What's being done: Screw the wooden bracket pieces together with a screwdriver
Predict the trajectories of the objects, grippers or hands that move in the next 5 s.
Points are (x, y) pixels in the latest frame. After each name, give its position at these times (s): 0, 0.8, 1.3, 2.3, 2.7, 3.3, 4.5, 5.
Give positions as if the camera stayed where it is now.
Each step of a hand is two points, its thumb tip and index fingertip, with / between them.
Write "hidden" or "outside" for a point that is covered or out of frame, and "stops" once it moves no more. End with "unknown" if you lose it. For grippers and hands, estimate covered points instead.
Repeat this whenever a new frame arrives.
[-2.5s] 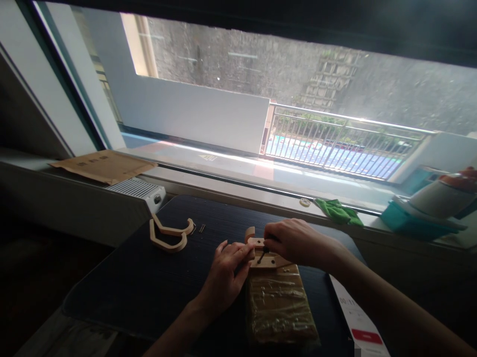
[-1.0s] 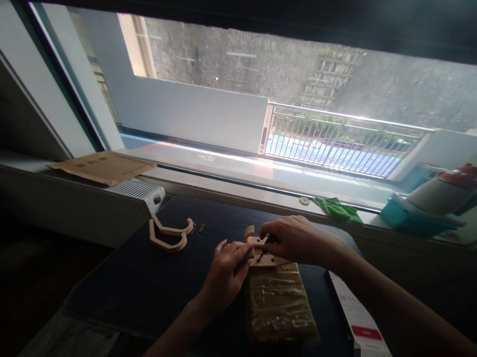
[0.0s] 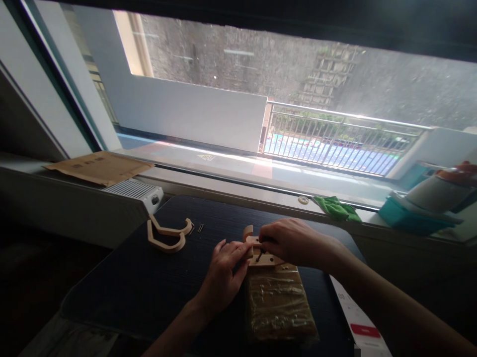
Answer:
left hand: (244, 262)/(256, 245) (244, 262)/(255, 245) (244, 261)/(256, 245) (247, 261)/(252, 252) stops
right hand: (260, 242)/(267, 248) (260, 242)/(270, 245) (263, 242)/(263, 248) (262, 239)/(264, 241) (267, 247)/(266, 252) (270, 247)/(265, 247) (265, 247)/(270, 247) (256, 243)/(263, 244)

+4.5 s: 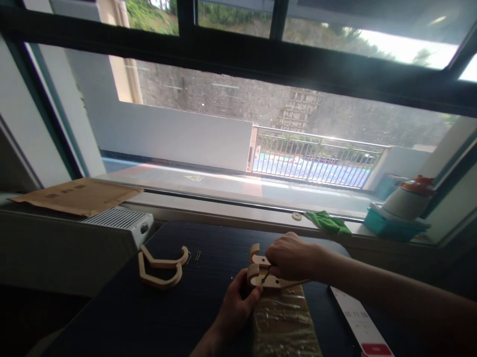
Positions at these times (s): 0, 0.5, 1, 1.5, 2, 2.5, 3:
right hand: (272, 268)/(277, 267) (264, 265)/(269, 265) (268, 266)/(264, 270) (271, 269)/(266, 265) (261, 259)/(263, 261) (263, 264)/(263, 265) (269, 267)/(270, 271)

